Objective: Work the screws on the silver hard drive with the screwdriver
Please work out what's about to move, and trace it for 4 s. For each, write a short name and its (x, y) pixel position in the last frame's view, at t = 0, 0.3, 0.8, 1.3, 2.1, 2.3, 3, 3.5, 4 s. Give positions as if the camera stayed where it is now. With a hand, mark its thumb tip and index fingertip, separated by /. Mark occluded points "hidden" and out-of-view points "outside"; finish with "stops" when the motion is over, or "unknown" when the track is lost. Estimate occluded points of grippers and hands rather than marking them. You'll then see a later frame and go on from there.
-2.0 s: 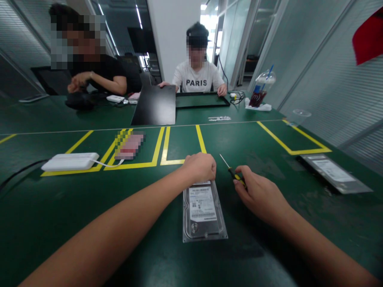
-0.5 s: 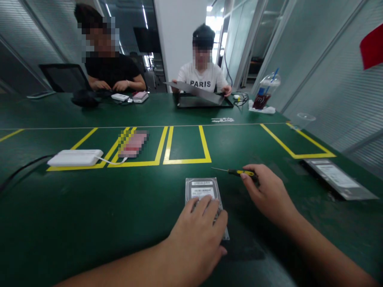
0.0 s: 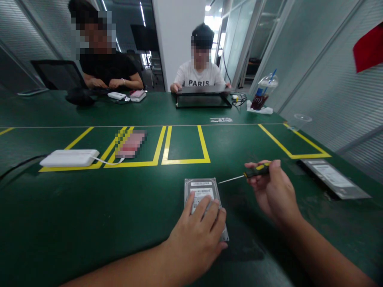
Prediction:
black and yellow screwdriver: (251, 173) (250, 167) (248, 160) (243, 146) (229, 155) (229, 155) (228, 155) (226, 156) (224, 158)
right hand: (272, 157)/(260, 164) (253, 163)/(257, 159) (249, 154)/(250, 148) (241, 136)/(242, 132) (224, 153)/(227, 151) (223, 153)/(227, 151) (222, 153)/(226, 150) (222, 156)/(226, 141) (227, 151)/(226, 143)

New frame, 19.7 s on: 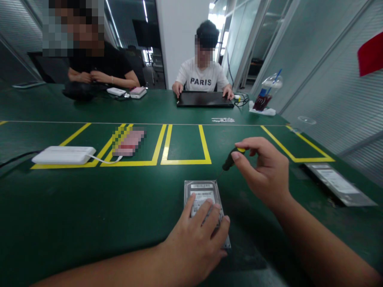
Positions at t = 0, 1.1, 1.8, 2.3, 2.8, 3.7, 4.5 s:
right hand: (236, 154)/(236, 147) (234, 153)/(236, 141) (233, 154)/(235, 145) (237, 153)/(235, 143) (234, 154)/(236, 146) (224, 165)/(224, 156) unknown

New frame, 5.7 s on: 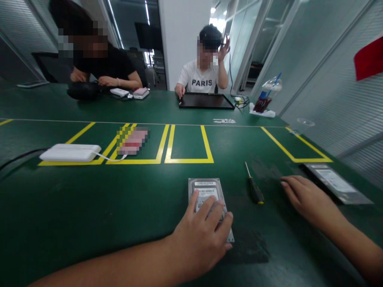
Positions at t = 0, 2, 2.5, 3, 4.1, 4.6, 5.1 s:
left hand: (233, 246)/(233, 215) (231, 246)/(233, 215) (232, 246)/(233, 215) (232, 246)/(234, 215) (218, 208)/(218, 207) (221, 211)/(220, 212) (211, 206)/(215, 207)

